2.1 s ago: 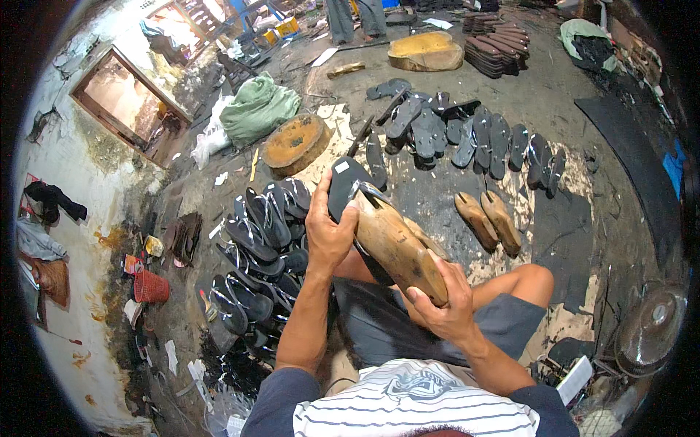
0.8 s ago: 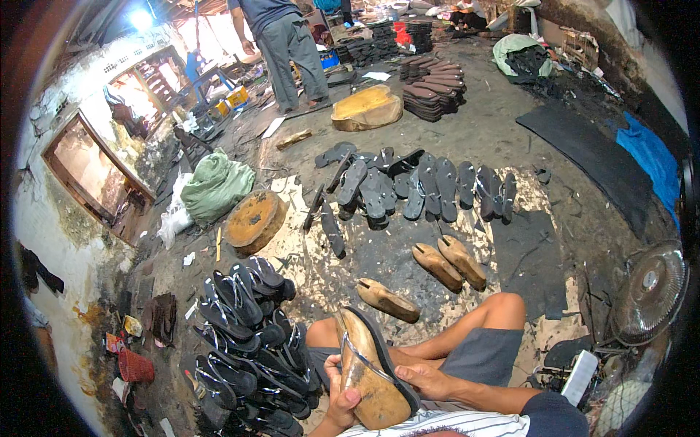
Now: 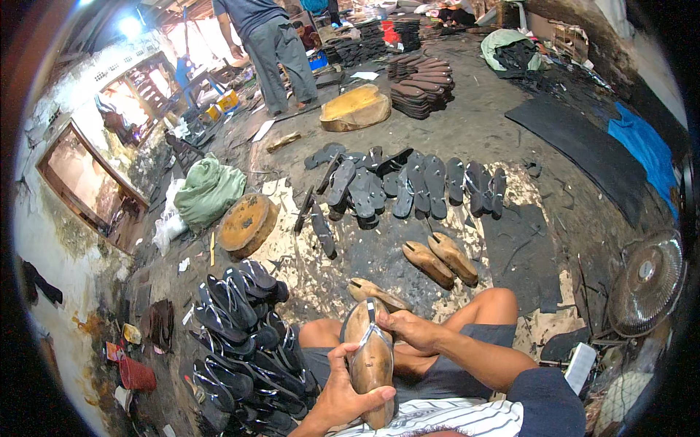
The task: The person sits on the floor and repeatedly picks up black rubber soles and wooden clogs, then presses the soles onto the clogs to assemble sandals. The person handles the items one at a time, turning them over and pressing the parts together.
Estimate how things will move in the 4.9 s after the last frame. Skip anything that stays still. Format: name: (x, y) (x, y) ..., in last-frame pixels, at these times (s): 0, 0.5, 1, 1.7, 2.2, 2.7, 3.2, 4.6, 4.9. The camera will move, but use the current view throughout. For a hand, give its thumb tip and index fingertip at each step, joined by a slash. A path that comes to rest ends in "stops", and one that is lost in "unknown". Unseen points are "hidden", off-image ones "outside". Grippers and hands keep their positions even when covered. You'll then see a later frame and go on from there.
black flip-flop with silver straps: (366, 344) (364, 350) (360, 352) (354, 298) (356, 271) (360, 265) (257, 297) (208, 339) (208, 339)
wooden shoe last: (371, 361) (383, 359) (376, 360) (342, 320) (344, 317) (344, 316) (345, 314) (399, 275) (399, 275)
black flip-flop with silver straps: (435, 186) (435, 186) (435, 186) (435, 186) (435, 186) (435, 186) hidden (436, 193) (357, 317)
black flip-flop with silver straps: (402, 193) (402, 193) (402, 193) (402, 193) (402, 193) hidden hidden (414, 232) (395, 239)
left hand: (393, 392)/(353, 347) (358, 374)/(376, 379) (349, 390)/(356, 388) (314, 335)/(330, 274) (371, 314)/(352, 278) (383, 321)/(343, 282) (249, 300)/(264, 303) (326, 298)/(325, 284) (344, 299)/(342, 285)
right hand: (379, 316)/(365, 335) (399, 307)/(379, 311) (388, 312)/(372, 328) (401, 338)/(357, 354) (398, 320)/(394, 279) (394, 306)/(393, 285) (364, 330)/(367, 305) (428, 218)/(427, 215) (383, 355)/(378, 337)

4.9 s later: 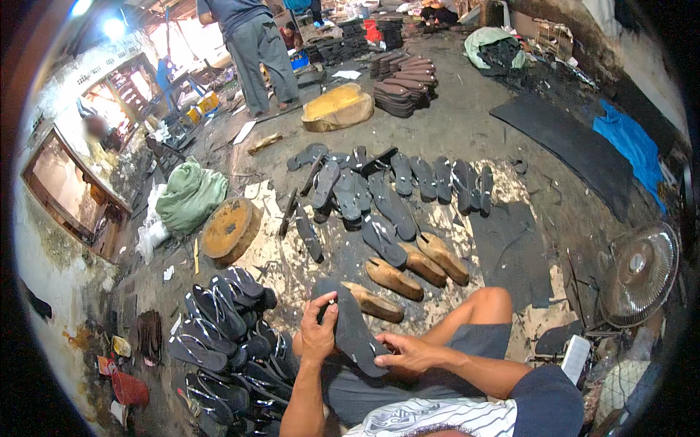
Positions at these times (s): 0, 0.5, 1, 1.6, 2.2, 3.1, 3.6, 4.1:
black flip-flop with silver straps: (350, 326) (379, 376) (374, 326) (323, 309) (299, 285) (320, 341) (368, 375) (364, 374)
wooden shoe last: (422, 264) (422, 264) (422, 264) (425, 268) (374, 310) (339, 325) (362, 364) (356, 382)
left hand: (336, 308)/(332, 293) (372, 370)/(364, 364) (400, 365)/(361, 322) (330, 324)/(324, 311) (310, 305)/(298, 290) (338, 328)/(297, 306) (359, 369)/(334, 347) (339, 393)/(321, 363)
right hand: (379, 361)/(372, 343) (375, 363)/(372, 347) (381, 322)/(381, 307) (427, 268)/(435, 259) (404, 338)/(402, 305) (363, 363)/(369, 335) (377, 338)/(358, 332) (398, 370)/(404, 388)

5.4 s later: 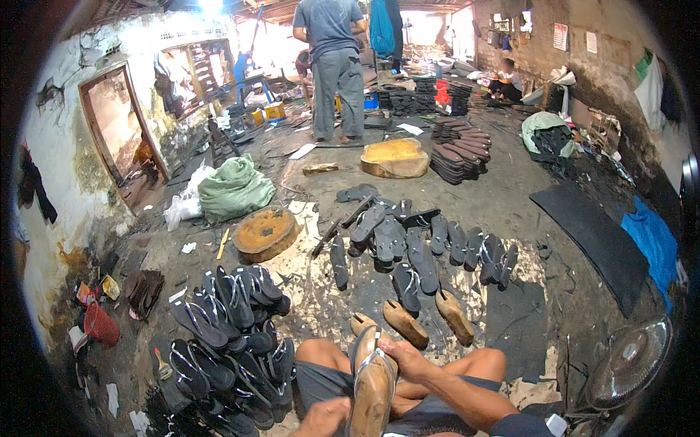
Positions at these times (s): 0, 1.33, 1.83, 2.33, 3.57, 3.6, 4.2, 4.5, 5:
black flip-flop with silver straps: (365, 371) (376, 312) (309, 327) (179, 366) (197, 356) stops
wooden shoe last: (373, 385) hidden (343, 327) (410, 315) (431, 315) stops
black flip-flop with silver straps: (422, 260) (422, 260) (422, 260) (422, 260) (383, 267) (365, 296) (367, 397) (364, 387) (328, 329)
black flip-flop with silver straps: (406, 287) (406, 287) (406, 287) (406, 287) (414, 352) (427, 351) stops
left hand: (349, 407)/(351, 403) (381, 355)/(359, 321) (311, 337)/(322, 312) (165, 348)/(156, 342) (341, 312)/(335, 293) (339, 311)/(332, 292) (362, 388)/(360, 382) (364, 383)/(337, 352) (328, 348)/(322, 335)
right hand: (382, 341)/(369, 354) (387, 351)/(397, 329) (359, 363)/(376, 326) (423, 326)/(431, 314) (413, 315)/(410, 313) (394, 335)/(392, 329) (372, 383)/(367, 372) (368, 367)/(370, 357) (380, 352)/(390, 334)

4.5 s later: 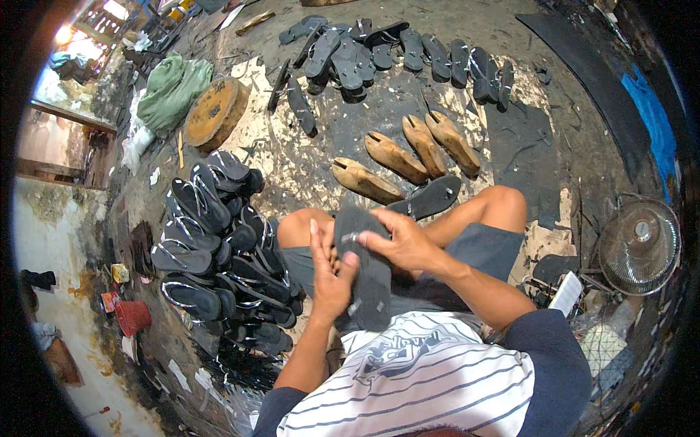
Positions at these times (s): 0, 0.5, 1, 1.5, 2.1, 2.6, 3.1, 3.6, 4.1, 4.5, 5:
black flip-flop with silver straps: (364, 268) (301, 202) (262, 158) (248, 187) (304, 203) (377, 248) (358, 253) (349, 188) (339, 165) (353, 140) (271, 207)
wooden shoe last: (367, 180) (360, 180) (333, 215) (308, 225) (304, 200) (360, 258) (334, 267) (317, 230) (300, 215) (290, 206) (279, 196)
left hand: (363, 260)/(321, 224) (307, 225)/(296, 209) (273, 202)/(254, 187) (166, 178)/(188, 131) (344, 219)/(273, 198) (346, 275)/(326, 239) (331, 262)/(310, 225) (285, 264)/(303, 159) (362, 229)/(329, 183) (371, 234)/(326, 182) (232, 211)/(268, 168)
right hand: (363, 235)/(363, 218) (375, 200)/(381, 175) (375, 251)/(372, 212) (358, 275)/(361, 227) (342, 264)/(340, 222) (398, 232)/(386, 223) (403, 259)/(376, 281) (397, 242)/(330, 268) (390, 229)/(378, 181) (383, 220)/(376, 175) (325, 236)/(332, 182)

